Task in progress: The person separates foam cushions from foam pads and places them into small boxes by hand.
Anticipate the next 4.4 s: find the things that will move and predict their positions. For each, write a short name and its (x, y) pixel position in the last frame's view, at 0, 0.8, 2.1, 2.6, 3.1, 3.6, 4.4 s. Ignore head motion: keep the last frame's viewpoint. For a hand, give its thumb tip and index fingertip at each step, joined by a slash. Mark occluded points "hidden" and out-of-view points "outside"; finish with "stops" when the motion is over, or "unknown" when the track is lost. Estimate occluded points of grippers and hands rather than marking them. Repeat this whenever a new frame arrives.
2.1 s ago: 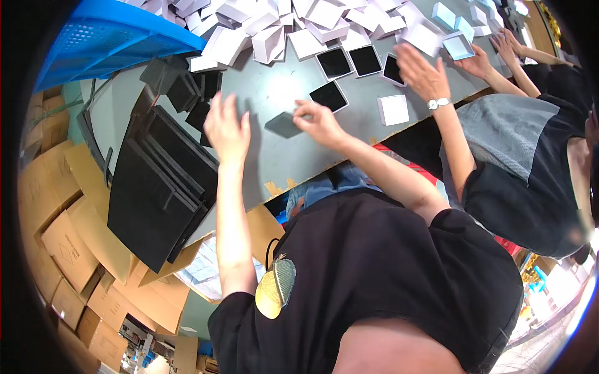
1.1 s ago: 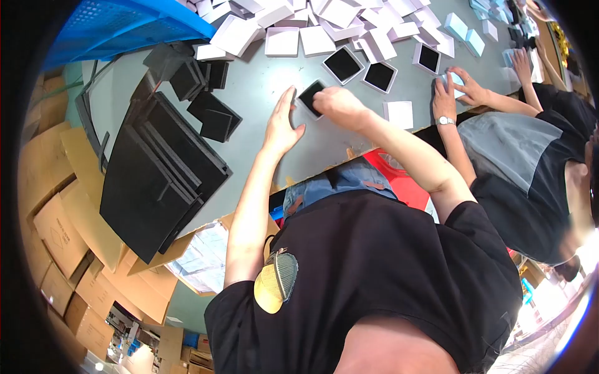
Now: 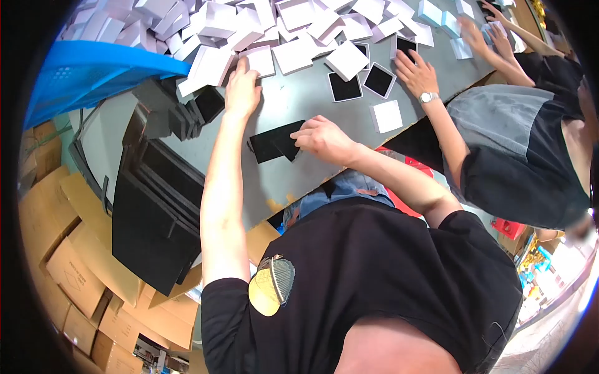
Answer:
small white box: (258, 62) (278, 75) stops
black foam square: (288, 142) (278, 75) stops
small white box: hidden hidden (280, 127) (303, 116) stops
black foam square: hidden (296, 146) (269, 123) (303, 116) stops
small white box: (292, 56) (292, 56) (292, 56) (292, 56) (293, 69) (294, 81) (312, 122)
black foam square: hidden hidden (307, 96) (327, 101) (323, 88) (318, 101) (311, 120)
left hand: (257, 88)/(257, 73) (283, 127)/(273, 105) (288, 139)/(259, 111) (301, 115)/(293, 86) (341, 55)/(358, 41) (277, 71)/(273, 60) (278, 144)/(279, 119)
right hand: (306, 147)/(301, 144) (295, 97)/(296, 92) (297, 126)/(290, 120) (339, 128)/(332, 119) (336, 105)/(336, 102) (305, 163)/(304, 158) (318, 133)/(319, 132)

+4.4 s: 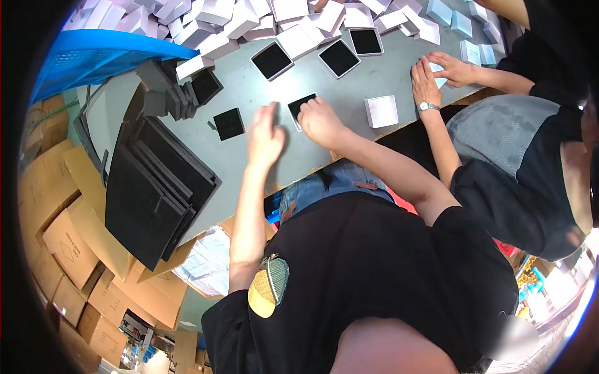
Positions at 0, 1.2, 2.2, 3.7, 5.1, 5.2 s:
small white box: (303, 110) (379, 56) stops
black foam square: (302, 108) (379, 56) stops
black foam square: (228, 123) (385, 111) (399, 80) (399, 80) hidden hidden
small white box: hidden hidden hidden (260, 75) (322, 48) (322, 48)
black foam square: hidden hidden hidden (330, 78) (322, 48) (322, 48)
black foam square: hidden hidden hidden (311, 93) (265, 84) (266, 82)
left hand: (266, 130)/(268, 105) (312, 166)/(317, 153) (241, 129)/(226, 102) (266, 90)/(246, 61) (270, 114)/(256, 108) (274, 108)/(258, 101)
right hand: (307, 122)/(309, 121) (396, 124)/(393, 118) (253, 113)/(240, 100) (341, 87)/(339, 83) (290, 105)/(286, 96) (286, 102)/(281, 97)

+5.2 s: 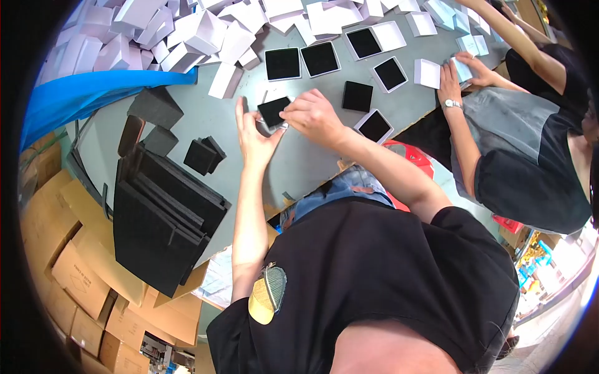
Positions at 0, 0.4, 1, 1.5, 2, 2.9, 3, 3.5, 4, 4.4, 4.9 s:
small white box: (283, 64) (283, 64) (283, 64) (283, 64) (283, 64) (297, 60) (323, 58) (365, 40) stops
black foam square: (283, 64) (283, 64) (283, 64) (283, 64) (283, 64) (297, 60) (323, 58) (365, 40) stops
small white box: (274, 114) (294, 102) (398, 71) stops
black foam square: (274, 110) (295, 101) (398, 71) stops
small white box: (226, 80) (226, 80) (221, 83) (281, 125) (379, 95) stops
black foam square: (357, 96) (357, 96) (353, 83) (280, 123) (379, 95) stops
small white box: hidden hidden hidden hidden hidden (254, 76) (252, 93) (279, 91) (321, 40) stops
black foam square: hidden hidden hidden hidden (239, 144) (265, 101) (285, 90) (279, 90) (321, 40) stops
small white box: hidden hidden hidden hidden hidden (214, 56) (208, 79) (199, 105) (209, 105) (286, 93) (357, 71)
black foam square: hidden hidden hidden hidden hidden (291, 142) (291, 142) (291, 142) (286, 140) (284, 89) (357, 71)
left hand: (277, 127)/(261, 122) (293, 121)/(281, 82) (230, 98)/(220, 101) (290, 142)/(262, 106) (232, 153)/(221, 132) (238, 68)/(237, 62) (242, 89)/(236, 81) (288, 113)/(268, 79) (213, 117)/(209, 87) (298, 109)/(258, 75) (214, 29)/outside
right hand: (290, 121)/(285, 117) (303, 114)/(306, 113) (356, 93)/(354, 88) (293, 135)/(294, 134) (288, 136)/(277, 127) (279, 102)/(276, 96) (298, 93)/(296, 86) (291, 100)/(293, 98) (302, 156)/(298, 152) (302, 104)/(298, 100) (306, 139)/(302, 135)

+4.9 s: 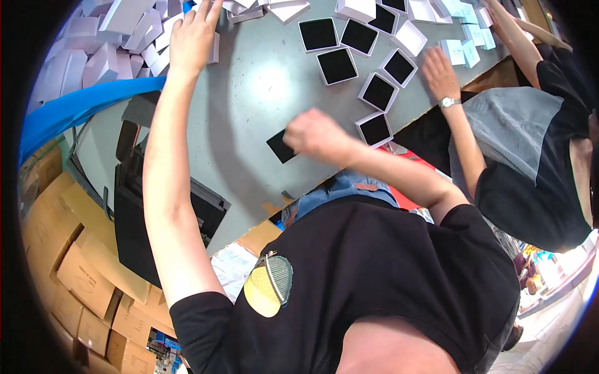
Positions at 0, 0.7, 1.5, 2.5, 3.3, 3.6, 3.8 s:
small white box: hidden (272, 104) (327, 80) (334, 83) stops
black foam square: (282, 146) (271, 89) (326, 80) (334, 83) stops
black foam square: hidden hidden (147, 105) (278, 120) (284, 121) (285, 123) (297, 130)
black foam square: hidden hidden hidden (237, 140) (225, 111) stops
left hand: (204, 29)/outside (275, 114)/(255, 96) (153, 106)/(128, 109) (224, 152)/(223, 134) (275, 134)/(280, 104) (276, 138)/(284, 108) (292, 140)/(284, 101)
right hand: (303, 139)/(299, 135) (297, 103)/(292, 95) (315, 104)/(313, 102) (291, 136)/(282, 116) (303, 111)/(304, 106) (362, 170)/(365, 166) (343, 179)/(344, 164)

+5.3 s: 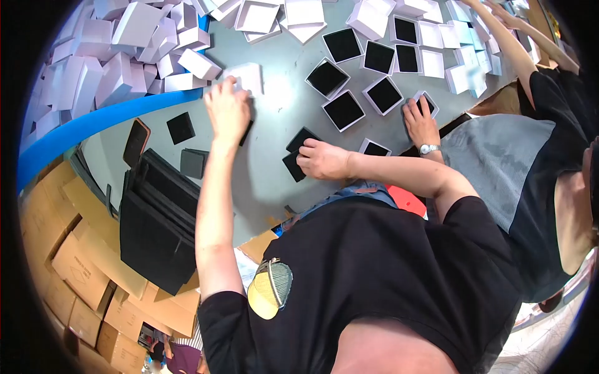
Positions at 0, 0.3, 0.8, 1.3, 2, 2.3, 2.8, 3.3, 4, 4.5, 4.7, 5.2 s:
small white box: (243, 79) (283, 101) (300, 95) (338, 73) stops
black foam square: (302, 142) (284, 94) (298, 94) (338, 73) stops
small white box: hidden (227, 50) (227, 50) (240, 57) (276, 95) (300, 69) (300, 69) (300, 69) (300, 69) (300, 69) (300, 69) hidden
black foam square: (294, 167) (294, 167) (294, 167) (305, 154) (277, 94) (300, 69) (300, 69) (300, 69) (300, 69) (300, 69) (300, 69) hidden
small white box: hidden hidden hidden hidden hidden hidden (262, 27) (245, 112) (314, 101) stops
black foam square: (237, 130) (237, 130) (237, 130) (237, 130) (237, 130) (237, 130) (291, 142) (304, 118) (315, 100) (316, 105) stops
small white box: hidden hidden hidden hidden hidden hidden hidden (266, 50) (266, 50) (266, 50) (266, 50) (258, 74)
black foam square: (194, 163) (194, 163) (194, 163) (194, 163) (194, 163) (194, 163) (194, 163) (194, 163) (199, 159) (283, 123) (279, 126) (253, 68)
black foam square: hidden hidden hidden hidden hidden hidden hidden hidden (203, 161) (284, 126) (289, 131) (289, 131)
left hand: (242, 99)/(242, 97) (288, 116)/(270, 91) (283, 102)/(269, 69) (254, 78)/(238, 74) (292, 114)/(251, 80) (234, 72)/(235, 53) (246, 42)/(245, 34) (254, 126)/(244, 127) (212, 164)/(188, 151) (272, 127)/(264, 111) (263, 86)/(250, 65) (272, 86)/(234, 56)
right hand: (311, 172)/(316, 169) (303, 110)/(301, 105) (313, 114)/(314, 112) (321, 155)/(312, 151) (292, 101)/(292, 99) (262, 127)/(255, 123) (303, 149)/(298, 147) (315, 115)/(312, 111) (321, 109)/(320, 107) (296, 149)/(286, 145) (298, 143)/(294, 140) (269, 74)/(264, 74)

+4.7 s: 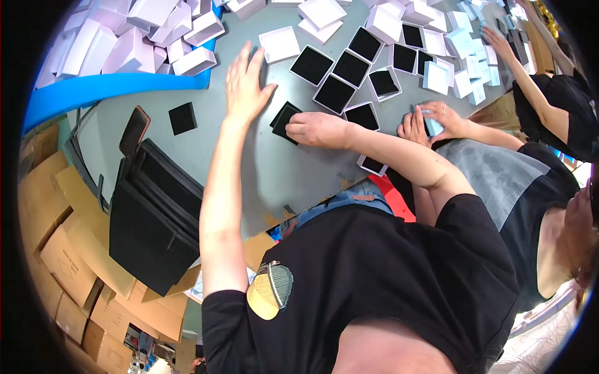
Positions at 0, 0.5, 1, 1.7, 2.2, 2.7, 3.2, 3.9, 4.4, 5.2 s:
small white box: (279, 44) (268, 68) (307, 54) stops
black foam square: (286, 122) (265, 60) (307, 54) stops
black foam square: (183, 118) (183, 118) (183, 119) (315, 8) (338, 1) (336, 12) stops
stack of black foam squares: hidden hidden hidden hidden hidden hidden (204, 242) (208, 229) (216, 219) (220, 212)
left hand: (273, 80)/(263, 57) (282, 82)/(247, 48) (194, 123)/(179, 116) (325, 32)/(290, 0) (274, 93)/(254, 68) (144, 240)/(130, 236) (157, 223)/(133, 238) unknown
right hand: (305, 140)/(301, 137) (282, 68)/(277, 67) (243, 97)/(239, 92) (338, 17)/(333, 13) (342, 18)/(340, 17) (178, 232)/(188, 206) (190, 249)/(196, 220) (210, 225)/(210, 214) (222, 213)/(209, 194) (175, 207)/(174, 186)

